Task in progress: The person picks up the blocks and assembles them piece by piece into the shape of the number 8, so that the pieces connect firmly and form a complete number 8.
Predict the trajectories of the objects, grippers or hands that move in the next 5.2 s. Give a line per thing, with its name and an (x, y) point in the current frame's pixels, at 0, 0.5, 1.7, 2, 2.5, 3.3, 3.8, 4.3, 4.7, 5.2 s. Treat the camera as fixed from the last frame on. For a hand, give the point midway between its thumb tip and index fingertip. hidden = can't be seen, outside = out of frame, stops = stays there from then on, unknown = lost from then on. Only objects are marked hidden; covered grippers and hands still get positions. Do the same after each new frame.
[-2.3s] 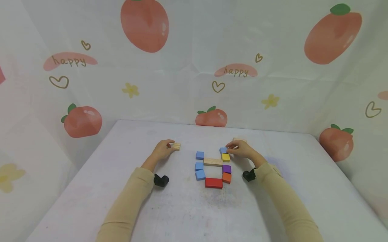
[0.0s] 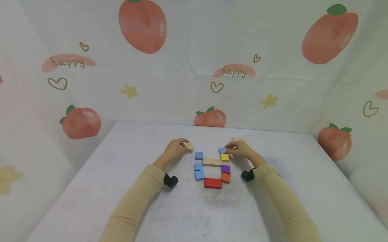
small square wooden block: (190, 146) (196, 146) (200, 148) stops
left hand: (186, 146) (193, 146) (197, 147) stops

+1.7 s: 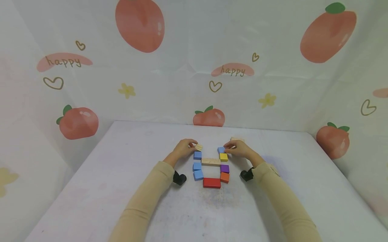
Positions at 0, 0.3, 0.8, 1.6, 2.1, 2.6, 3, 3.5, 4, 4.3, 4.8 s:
right hand: (223, 150) (223, 150) (223, 150) (223, 150) (223, 150) (223, 150) (223, 150) (229, 147) (239, 141) stops

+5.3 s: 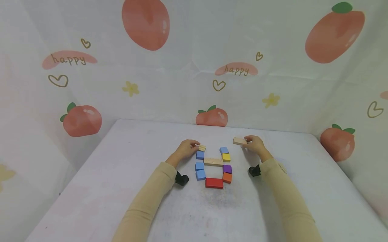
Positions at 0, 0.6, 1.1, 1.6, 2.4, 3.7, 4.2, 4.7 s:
medium rectangular wooden block: (239, 141) (240, 140) (239, 140) (237, 140) (229, 138) (218, 140) (216, 141) (214, 142)
right hand: (243, 143) (243, 142) (243, 142) (241, 141) (232, 139) (220, 141) (218, 142) (216, 143)

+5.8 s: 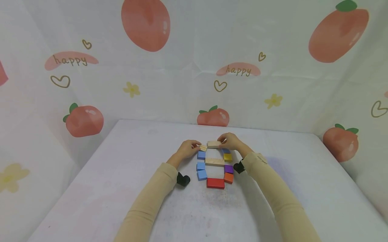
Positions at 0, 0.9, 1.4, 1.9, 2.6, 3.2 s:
right hand: (217, 145) (216, 145) (217, 146) (217, 145) (225, 148) (225, 150)

